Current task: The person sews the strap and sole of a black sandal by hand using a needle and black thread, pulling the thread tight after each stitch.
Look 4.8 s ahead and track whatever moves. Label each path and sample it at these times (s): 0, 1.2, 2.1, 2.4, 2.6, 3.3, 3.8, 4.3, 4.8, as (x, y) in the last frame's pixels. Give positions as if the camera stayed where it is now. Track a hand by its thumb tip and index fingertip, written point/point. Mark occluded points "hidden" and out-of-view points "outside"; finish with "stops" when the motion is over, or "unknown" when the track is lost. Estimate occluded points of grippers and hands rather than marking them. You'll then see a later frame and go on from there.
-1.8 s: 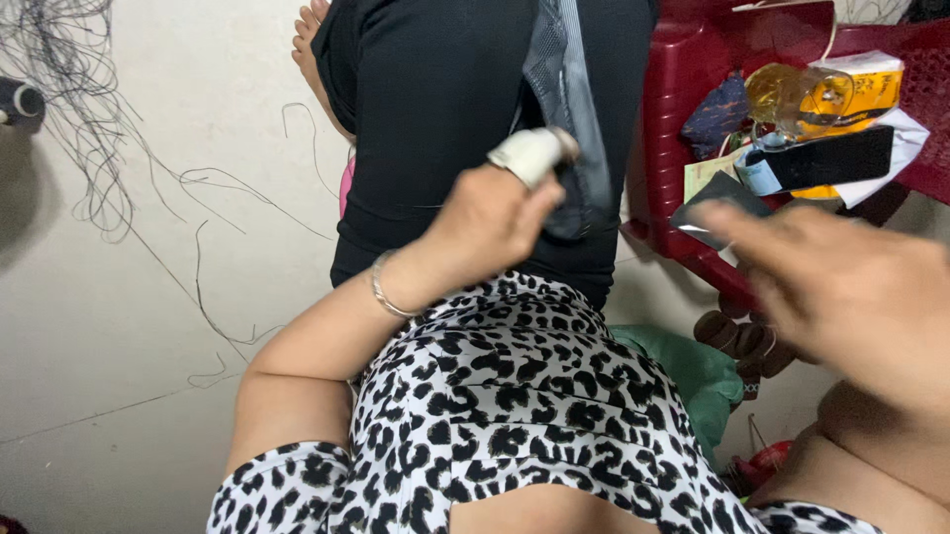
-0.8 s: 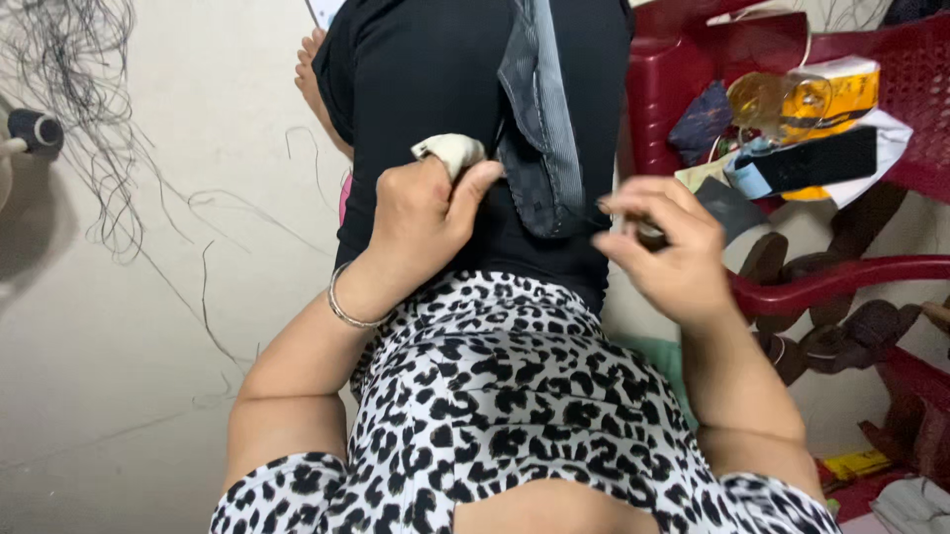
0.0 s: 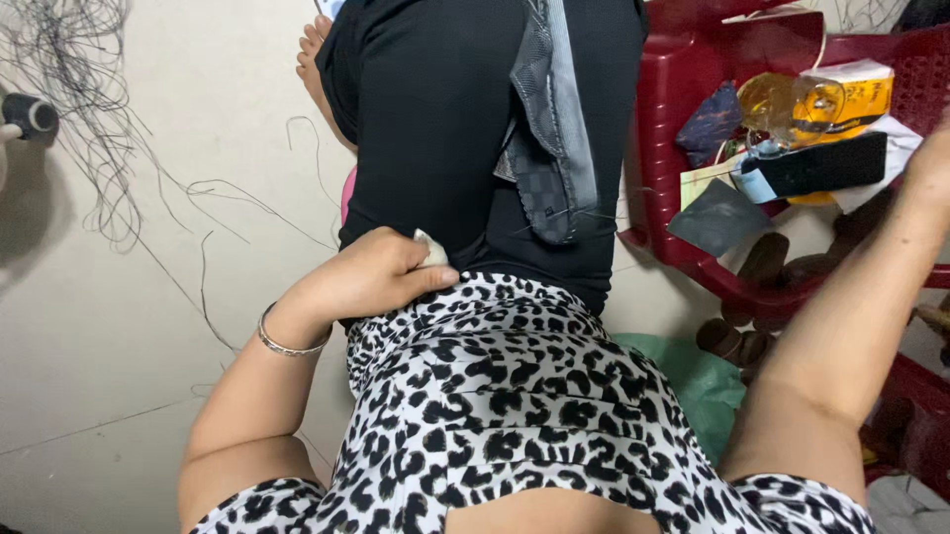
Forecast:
sewing awl needle: hidden (640, 198) (590, 199) (590, 198) (597, 197) hidden hidden hidden hidden
black sewing thread: (594, 217) (409, 180) (432, 193) (445, 189) (435, 203) (595, 244) (516, 230) (427, 151) (418, 182)
left hand: (456, 273)/(400, 280) (219, 117)/(212, 136) (571, 247)/(559, 155) (560, 245)/(564, 234) (555, 208)/(554, 176) (512, 176)/(504, 131) (465, 265)/(444, 271) (231, 36)/(309, 51) (281, 133)/(314, 154)
right hand: (944, 97)/(928, 88) (647, 212)/(622, 171) (592, 212)/(604, 183) (597, 208)/(596, 176) (615, 206)/(594, 187) (614, 254)/(591, 257) unknown

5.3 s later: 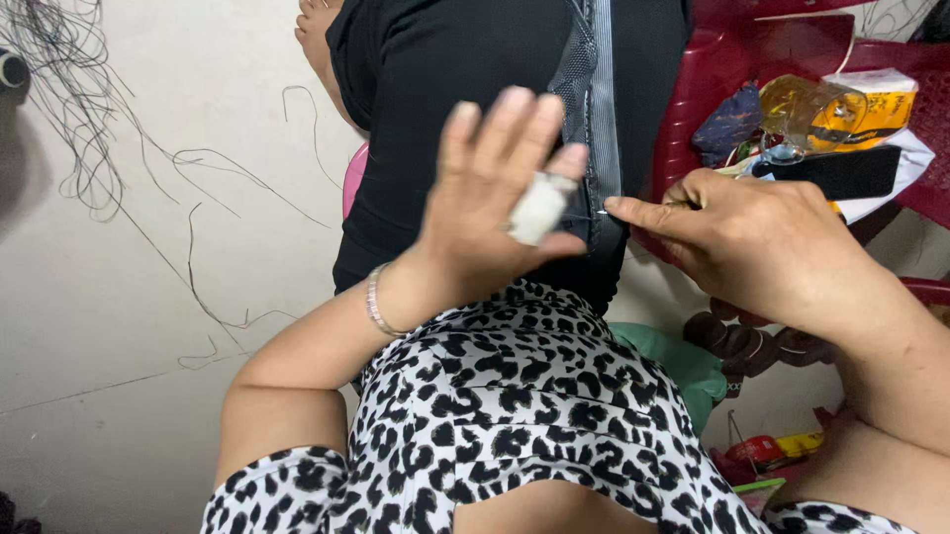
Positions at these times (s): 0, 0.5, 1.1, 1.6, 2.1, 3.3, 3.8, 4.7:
black checkered sandal: (588, 119) (585, 110) (587, 116) (580, 123) (580, 123) (580, 123) (589, 99) (593, 116)
sewing awl needle: (623, 217) (609, 209) (656, 230) hidden hidden (621, 205) (625, 206) (729, 214)
black sewing thread: (434, 190) (434, 197) (617, 220) (633, 257) (606, 215) (431, 181) (436, 186) (650, 206)
left hand: (579, 249)/(571, 134) (594, 237)/(593, 161) (582, 211)/(589, 172) (559, 197)/(563, 150) (500, 279)/(474, 279) (261, 114)/(235, 128) (611, 254)/(605, 128) (577, 199)/(587, 156)
right hand: (654, 237)/(618, 205) (619, 216)/(645, 206) (718, 245)/(666, 202) (641, 271)/(642, 278) (932, 65)/(921, 50) (662, 222)/(620, 197) (685, 212)/(637, 200) (743, 240)/(702, 179)

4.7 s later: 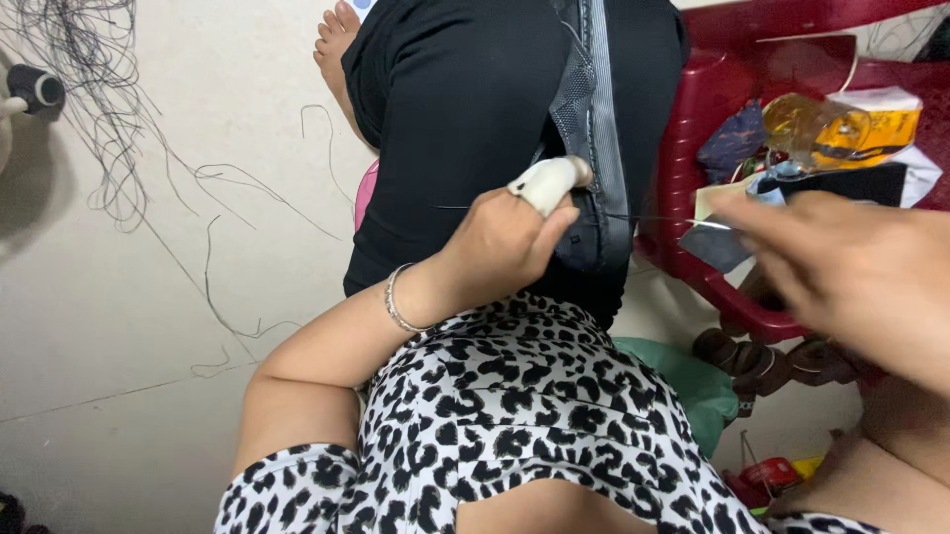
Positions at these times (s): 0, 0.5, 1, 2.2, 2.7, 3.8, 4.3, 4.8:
black checkered sandal: (591, 133) (579, 131) (579, 131) (579, 131) (586, 110) (585, 103) (566, 111) (536, 132)
sewing awl needle: (724, 227) hidden hidden (613, 207) (608, 201) (691, 191) (810, 195) (902, 198)
black sewing thread: (646, 218) (623, 251) (602, 217) (480, 199) (442, 187) (634, 195) (664, 277) (371, 150)
left hand: (576, 211)/(586, 171) (551, 201)/(544, 152) (507, 292)/(449, 293) (287, 110)/(231, 97) (608, 251)/(593, 124) (613, 240)/(591, 145) (609, 257)/(597, 148) (209, 153)/(177, 146)
right hand: (738, 252)/(697, 193) (640, 263)/(605, 246) outside/(946, 95) (661, 224)/(613, 198) (653, 202)/(659, 207) (688, 208)/(670, 146) (872, 324)/(840, 324) (839, 233)/(899, 175)

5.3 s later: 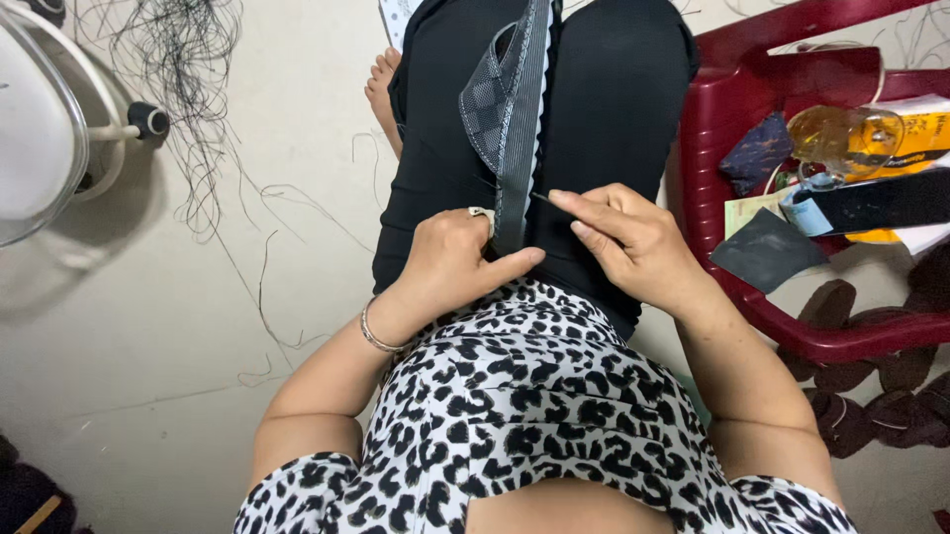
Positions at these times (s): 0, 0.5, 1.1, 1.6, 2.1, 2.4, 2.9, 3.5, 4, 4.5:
black checkered sandal: (512, 119) (519, 119) (538, 112) (528, 116) (525, 133) (506, 171) (507, 179) (505, 155) (515, 158) (533, 157)
sewing awl needle: (561, 206) (540, 196) (534, 187) (529, 190) (543, 225) (526, 258) (537, 267) (605, 270) hidden hidden
black sewing thread: (482, 181) (482, 181) (482, 181) (482, 181) (475, 251) (472, 255) (486, 259) (557, 257) (604, 255) hidden
left hand: (541, 256)/(474, 264) (532, 245)/(478, 256) (534, 248)/(485, 250) (529, 242)/(484, 247) (472, 266)/(459, 272) (457, 261)/(463, 249) (485, 272)/(484, 236) (527, 266)/(486, 157) (528, 270)/(496, 167) (555, 292)/(514, 180)
right hand: (575, 224)/(553, 197) (551, 207)/(525, 192) (535, 193)/(530, 193) (528, 198)/(529, 175) (539, 236)/(540, 194) (526, 265)/(519, 229) (542, 272)/(521, 236) (597, 279)/(589, 224) (750, 242)/(743, 251) (738, 236)/(711, 225)

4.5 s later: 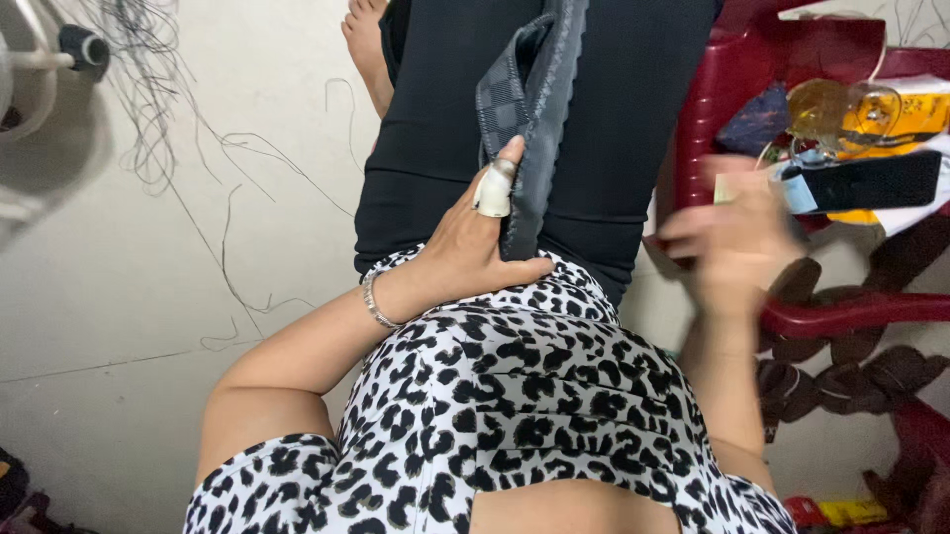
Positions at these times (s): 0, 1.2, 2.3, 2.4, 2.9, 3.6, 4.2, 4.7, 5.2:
black checkered sandal: (531, 116) (609, 68) (609, 68) (609, 68) (609, 68) (589, 106) (599, 98) (591, 94) (594, 86)
sewing awl needle: hidden hidden hidden hidden hidden (622, 233) (623, 189) (615, 190) (588, 182)
black sewing thread: hidden hidden hidden hidden hidden (474, 69) (484, 85) (484, 85) hidden
tangled bundle of black threads: (137, 62) (137, 62) outside outside (294, 19) stops
left hand: (549, 264)/(514, 140) (392, 32)/(397, 12) outside outside outside (541, 176)/(537, 119) (582, 219)/(581, 116) (586, 218)/(590, 118) (581, 217)/(575, 127)
right hand: (742, 212)/(712, 200) (779, 121)/(783, 103) (711, 45)/(696, 88) (704, 41)/(691, 87) (704, 84)/(685, 108) (589, 212)/(640, 150) (638, 201)/(616, 177) (651, 225)/(614, 180) (596, 196)/(601, 178)

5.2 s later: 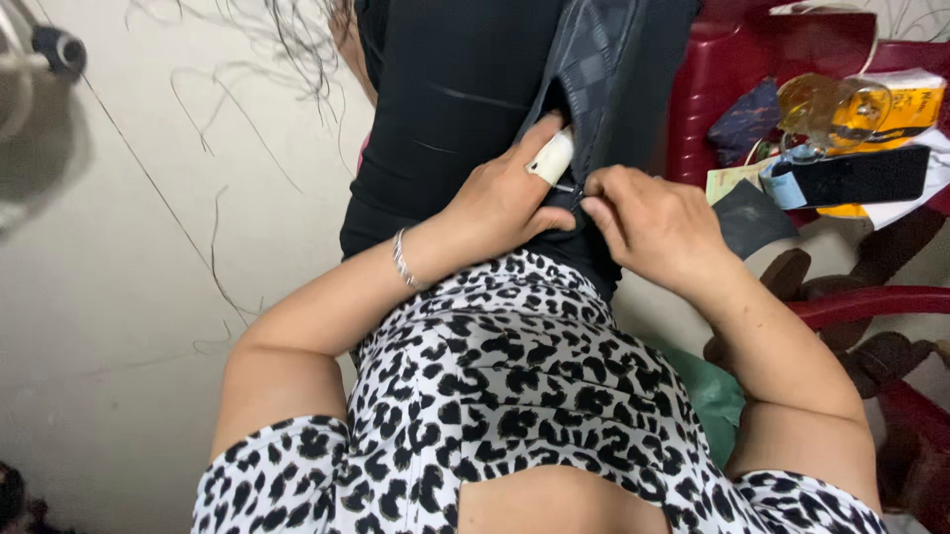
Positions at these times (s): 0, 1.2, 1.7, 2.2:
black checkered sandal: (585, 96) (588, 115) (577, 115) (577, 115)
sewing awl needle: (580, 191) (625, 217) (675, 205) hidden
black sewing thread: hidden (442, 169) (475, 183) (468, 151)
left hand: (574, 225)/(566, 136) (538, 206)/(507, 205) unknown
right hand: (588, 206)/(593, 187) (643, 235)/(616, 198) (643, 193)/(634, 184) (630, 205)/(624, 233)

